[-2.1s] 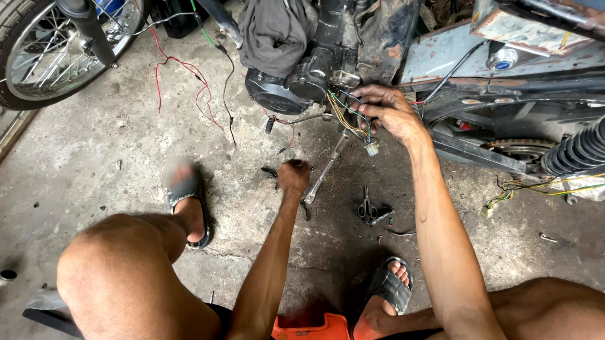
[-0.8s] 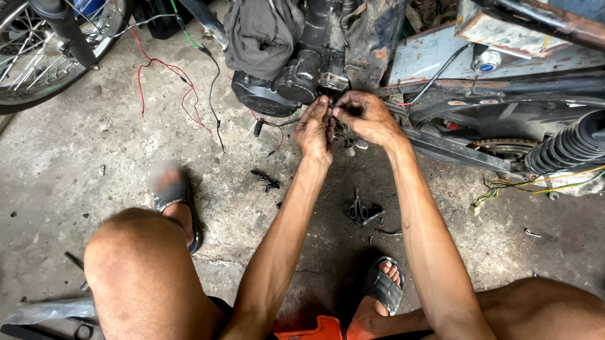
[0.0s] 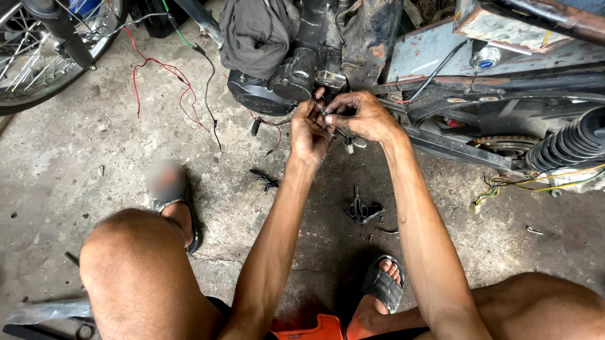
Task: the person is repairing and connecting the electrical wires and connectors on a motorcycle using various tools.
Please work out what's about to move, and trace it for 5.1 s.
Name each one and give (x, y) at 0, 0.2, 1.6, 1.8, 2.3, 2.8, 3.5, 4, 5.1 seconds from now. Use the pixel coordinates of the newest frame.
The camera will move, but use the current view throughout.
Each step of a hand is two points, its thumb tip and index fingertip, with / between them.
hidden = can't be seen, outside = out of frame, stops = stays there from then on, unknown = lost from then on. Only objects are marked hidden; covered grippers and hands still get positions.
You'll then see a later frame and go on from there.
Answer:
bundle of coloured wires with white connector: (336, 127) (338, 129) (331, 125) (331, 127) (327, 126) (325, 125) (320, 123) (315, 122) (316, 137)
left hand: (312, 98)/(318, 97) (317, 97)/(321, 92) (318, 104)/(318, 103) (322, 97)/(318, 98) (310, 102)/(319, 104) (311, 113)/(318, 116) (316, 113)/(324, 126) (317, 110)/(311, 110) (304, 116)/(310, 123)
right hand: (330, 120)/(326, 112) (330, 120)/(328, 113) (328, 121)/(328, 118) (329, 122)/(329, 118) (329, 122)/(328, 115) (327, 124)/(326, 119) (323, 105)/(318, 104) (316, 143)/(319, 138) (288, 201)/(285, 202)

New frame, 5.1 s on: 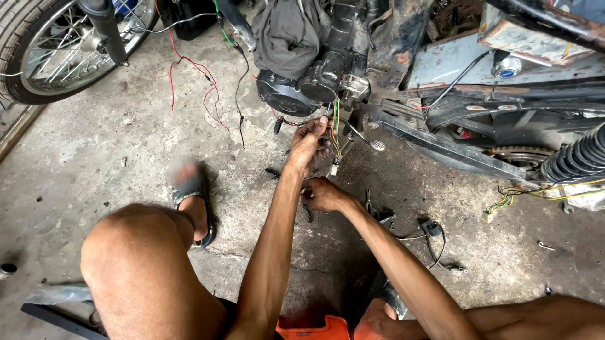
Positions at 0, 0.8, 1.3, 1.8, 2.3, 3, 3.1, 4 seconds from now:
bundle of coloured wires with white connector: (336, 137) (339, 138) (344, 132) (338, 131) (337, 116) (339, 135) (340, 134) (333, 124)
left hand: (325, 117)/(330, 123) (334, 125)/(337, 134) (349, 150)/(345, 144) (346, 148)/(345, 151) (346, 123)/(324, 120) (331, 122)/(344, 128) (329, 120)/(347, 121) (329, 117)/(326, 115)
right hand: (303, 198)/(300, 199) (342, 165)/(337, 160) (347, 158)/(347, 160) (351, 197)/(353, 191) (360, 227)/(363, 216) (359, 215)/(370, 206) (366, 217)/(379, 208) (360, 209)/(359, 199)

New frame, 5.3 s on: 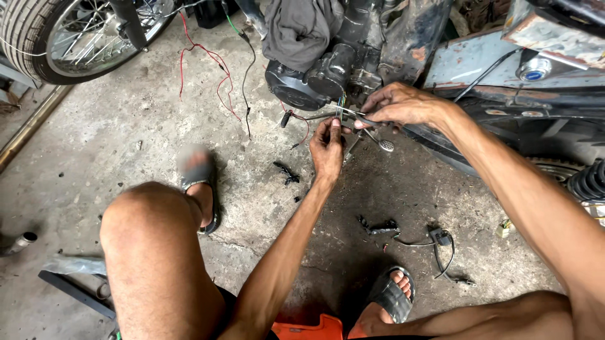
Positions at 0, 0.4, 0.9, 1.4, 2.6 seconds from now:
left hand: (336, 120)/(341, 119) (337, 119)/(349, 125) (334, 120)/(345, 127) (339, 123)/(348, 130) (330, 122)/(342, 127)
right hand: (364, 122)/(363, 114) (354, 123)/(355, 120) (354, 122)/(351, 117) (352, 117)/(349, 115) (364, 121)/(361, 114)

